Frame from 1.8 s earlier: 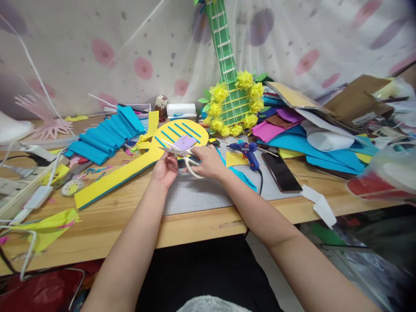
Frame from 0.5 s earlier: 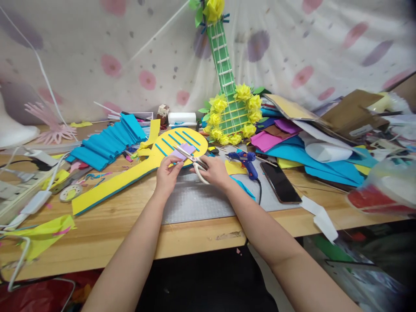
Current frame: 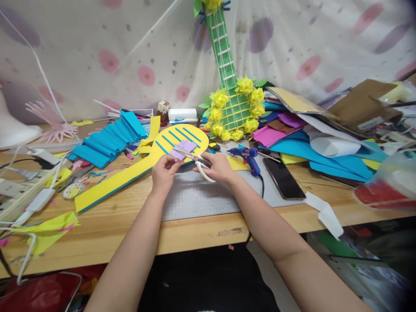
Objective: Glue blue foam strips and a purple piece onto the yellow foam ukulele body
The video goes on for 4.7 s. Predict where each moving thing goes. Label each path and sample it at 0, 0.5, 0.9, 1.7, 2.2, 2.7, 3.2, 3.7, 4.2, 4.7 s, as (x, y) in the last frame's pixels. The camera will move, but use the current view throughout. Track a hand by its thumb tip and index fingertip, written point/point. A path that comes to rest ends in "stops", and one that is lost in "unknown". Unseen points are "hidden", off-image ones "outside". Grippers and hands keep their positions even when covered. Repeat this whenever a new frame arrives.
white-handled scissors: (197, 161) (192, 167) (193, 167) (194, 166) (198, 165) (199, 166) (200, 165) (203, 163) (203, 174) (206, 174)
left hand: (182, 162)/(177, 162) (178, 161)/(175, 161) (179, 161)/(176, 161) (180, 162)/(181, 161) (182, 162)/(185, 164) (183, 163)/(186, 165) (183, 164)/(185, 169) (178, 160)/(177, 160) (142, 151)/(148, 159) (149, 151)/(155, 158)
right hand: (193, 170)/(203, 166) (189, 175)/(197, 170) (187, 175)/(197, 172) (189, 174)/(199, 169) (195, 172)/(202, 166) (198, 170)/(205, 168) (200, 172)/(206, 168) (204, 168)/(208, 166) (212, 175)/(210, 170) (211, 155)/(213, 155)

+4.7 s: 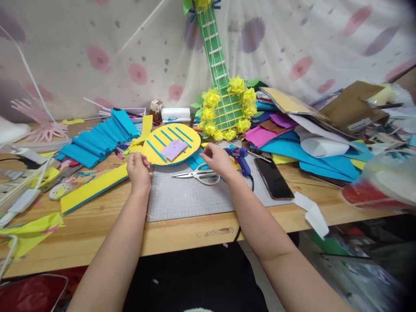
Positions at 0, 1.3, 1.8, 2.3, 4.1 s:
yellow foam ukulele with blue strips and purple piece: (158, 149) (158, 149) (158, 149) (154, 147) (137, 160)
left hand: (137, 151)/(144, 159) (149, 126)/(146, 134) unknown

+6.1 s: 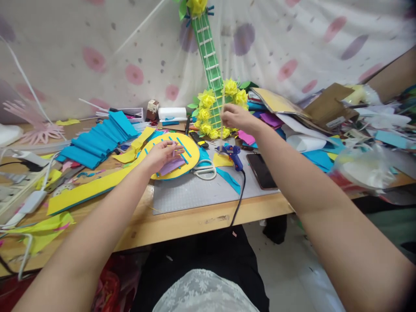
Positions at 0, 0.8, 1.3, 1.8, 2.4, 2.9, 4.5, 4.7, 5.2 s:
yellow foam ukulele with blue strips and purple piece: (156, 159) (156, 159) (156, 159) (156, 159) (156, 159) (156, 159) hidden (165, 155) (165, 154)
long wooden stick: (223, 110) (189, 142) (187, 142) (158, 142) (156, 138) (174, 150) (181, 149) (187, 147) (165, 148)
left hand: (178, 145)/(177, 145) (186, 160)/(188, 160) (186, 161)/(183, 161) (162, 155)/(160, 153) (160, 156)/(157, 154) (164, 168)/(162, 165) unknown
right hand: (220, 117)/(220, 119) (189, 140)/(189, 139) (185, 139)/(187, 141) (192, 166)/(195, 164) (174, 144)/(175, 145) (177, 149)/(182, 155) (183, 157)/(188, 160) (186, 157)/(188, 157) (172, 164)/(171, 163)

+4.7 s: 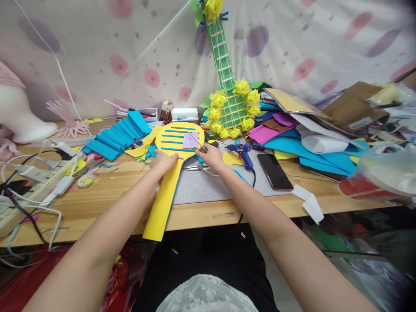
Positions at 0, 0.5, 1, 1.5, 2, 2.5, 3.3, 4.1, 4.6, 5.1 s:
white-handled scissors: (202, 168) (202, 168) (202, 168) (202, 168) (202, 168) (202, 168) (202, 168) (205, 167) (212, 162) (200, 155)
long wooden stick: (197, 143) (176, 143) (178, 148) (179, 166) (178, 167) (177, 167) (178, 166) hidden hidden hidden
short wooden stick piece: hidden (172, 158) (172, 158) (174, 158) (177, 158) (177, 158) (176, 157) (187, 150) (181, 149) (187, 148)
left hand: (178, 154)/(160, 151) (167, 153)/(163, 153) (166, 153)/(166, 153) (173, 163)/(172, 161) (174, 156)/(174, 157) (175, 156)/(175, 156) (175, 152)/(174, 152) (183, 148)/(183, 151) (178, 147)/(179, 151) (186, 145)/(188, 150)
right hand: (195, 152)/(197, 153) (182, 159)/(182, 158) (180, 156)/(184, 155) (186, 167)/(187, 169) (182, 167)/(184, 168) (182, 168)/(185, 169) (183, 166)/(186, 168) (212, 168)/(207, 163) (221, 166)/(216, 159) (191, 159)/(199, 163)

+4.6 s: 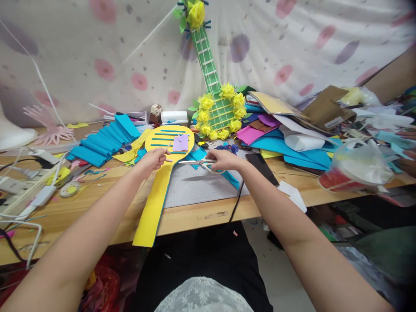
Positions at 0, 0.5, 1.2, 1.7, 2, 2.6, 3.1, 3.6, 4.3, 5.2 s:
white-handled scissors: (202, 164) (189, 157) (189, 157) (192, 157) (192, 156) (195, 156) (195, 156) (196, 156) (200, 163) (200, 175)
short wooden stick piece: (170, 153) (176, 151) (180, 153) (183, 152) (184, 152) (186, 152) (188, 152) (188, 152) (178, 151) (181, 153)
left hand: (168, 151)/(169, 154) (176, 148)/(177, 153) (180, 151)/(182, 155) (183, 151)/(184, 156) (184, 151)/(186, 155) (185, 150)/(183, 159) (188, 151)/(185, 159) (190, 152)/(191, 157) (178, 148)/(179, 153) (188, 162)/(178, 161)
right hand: (211, 168)/(206, 161) (181, 162)/(189, 165) (181, 158)/(185, 168) (184, 163)/(190, 166) (191, 165)/(194, 166) (194, 163)/(196, 164) (195, 164)/(198, 166) (195, 164)/(197, 165) (199, 171)/(201, 167) (181, 139)/(184, 155)

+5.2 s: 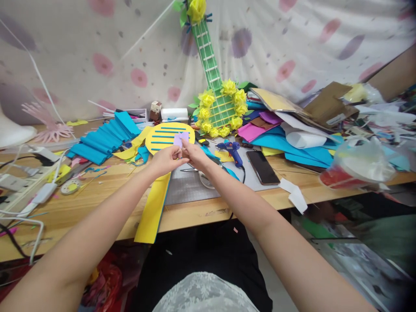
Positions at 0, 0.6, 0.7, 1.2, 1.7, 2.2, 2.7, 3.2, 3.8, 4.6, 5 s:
white-handled scissors: (202, 175) (202, 175) (202, 175) (202, 175) (202, 175) (202, 175) (200, 172) (201, 170) (206, 153) (191, 157) (192, 155)
long wooden stick: hidden hidden hidden hidden hidden (184, 155) (155, 181) (163, 181) stops
short wooden stick piece: (181, 151) (170, 150) (168, 151) hidden hidden hidden hidden hidden hidden hidden hidden
left hand: (188, 160)/(179, 159) (170, 151)/(163, 154) (167, 152)/(161, 155) (173, 161)/(155, 151) (172, 163)/(150, 145) (186, 157)/(185, 159) (179, 154)/(182, 155) (176, 149)/(177, 150) (174, 149)/(177, 151) (178, 153)/(179, 156) (179, 149)/(180, 152)
right hand: (181, 137)/(185, 153) (185, 145)/(189, 150) (186, 145)/(192, 150) (195, 143)/(191, 147) (205, 126)/(209, 127) (182, 151)/(188, 155) (199, 182)/(202, 172) (205, 177)/(208, 167) (206, 162)/(209, 156) (186, 167)/(193, 161) (188, 164)/(197, 161)

